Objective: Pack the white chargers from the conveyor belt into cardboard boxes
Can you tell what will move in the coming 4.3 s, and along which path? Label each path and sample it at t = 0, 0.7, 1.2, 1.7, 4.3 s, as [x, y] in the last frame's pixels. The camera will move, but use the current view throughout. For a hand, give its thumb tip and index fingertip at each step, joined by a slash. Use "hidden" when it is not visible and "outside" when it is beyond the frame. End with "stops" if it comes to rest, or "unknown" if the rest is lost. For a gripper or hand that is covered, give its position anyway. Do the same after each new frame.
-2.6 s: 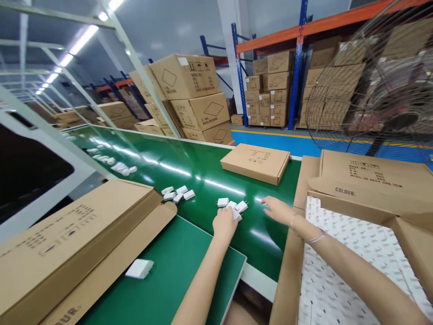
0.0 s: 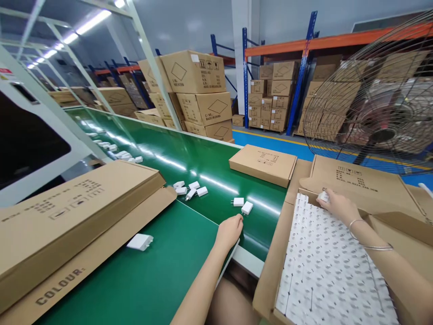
pair of white chargers: [243, 205] [243, 205] [243, 205] [246, 205] [340, 207]
left hand: [239, 220]/[243, 222] [239, 219]/[243, 221] [239, 218]/[242, 219] [238, 216]/[242, 218] [127, 265]/[132, 264]
right hand: [318, 199]/[325, 196] [316, 196]/[319, 192] [271, 207]/[265, 207] [255, 202]/[252, 201] [338, 205]/[338, 202]

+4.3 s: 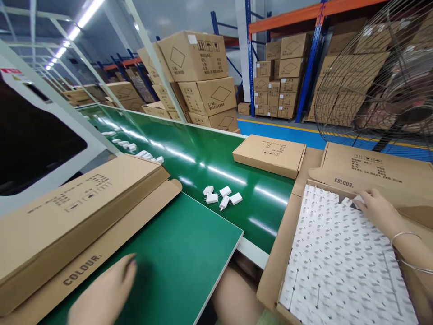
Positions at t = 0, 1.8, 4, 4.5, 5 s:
bunch of three white chargers: [229, 198] [245, 202] [343, 277] [411, 261] [367, 208]
left hand: [136, 254]/[142, 253] [236, 213]/[240, 206] unknown
right hand: [353, 199]/[354, 194] [252, 203]/[251, 198] [345, 243]/[326, 251] [418, 230]/[384, 231] [364, 209]/[371, 204]

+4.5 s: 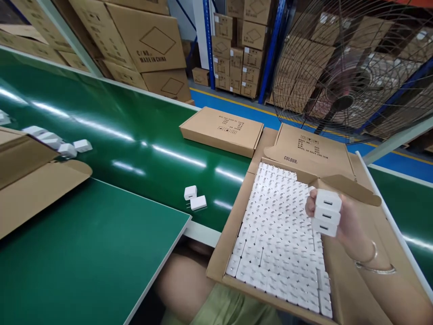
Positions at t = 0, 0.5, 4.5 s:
bunch of three white chargers: [327, 213] [306, 178] hidden
flat cardboard box full of chargers: [283, 235] [283, 235] [345, 309]
right hand: [335, 190]/[313, 194] [304, 179]/[309, 175] [397, 255]/[373, 237]

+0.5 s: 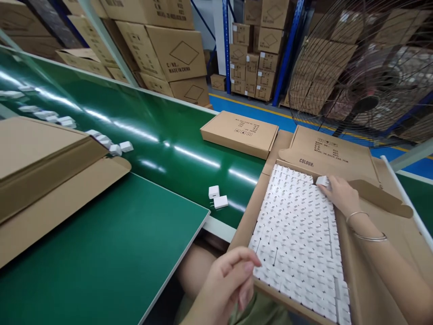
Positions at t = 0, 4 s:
flat cardboard box full of chargers: [301, 237] [369, 323]
left hand: [253, 260]/[258, 270] [282, 211]/[291, 207]
right hand: [321, 183]/[327, 179] outside/[404, 251]

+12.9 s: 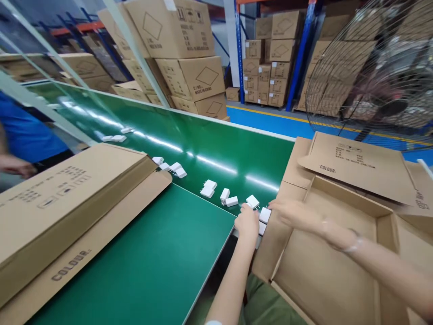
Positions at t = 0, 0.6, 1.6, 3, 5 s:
bunch of four white chargers: [260, 215] [260, 214] [291, 273] [299, 291] hidden
pair of white chargers: [229, 199] [229, 199] [229, 199] [229, 199] [297, 281]
left hand: [255, 212]/[247, 210] [248, 228]/[255, 227] [283, 281]/[287, 258] [291, 263]/[288, 267] [290, 288]/[287, 248]
right hand: [274, 216]/[266, 211] [264, 200]/[266, 196] [296, 284]/[294, 262] unknown

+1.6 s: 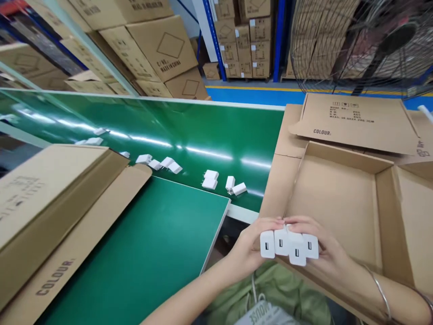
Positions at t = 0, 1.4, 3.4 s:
bunch of four white chargers: [289, 246] [300, 260] hidden
pair of white chargers: [235, 186] [235, 186] [281, 242]
left hand: [281, 254]/[283, 230] [290, 234]/[288, 238] [289, 260]/[281, 220]

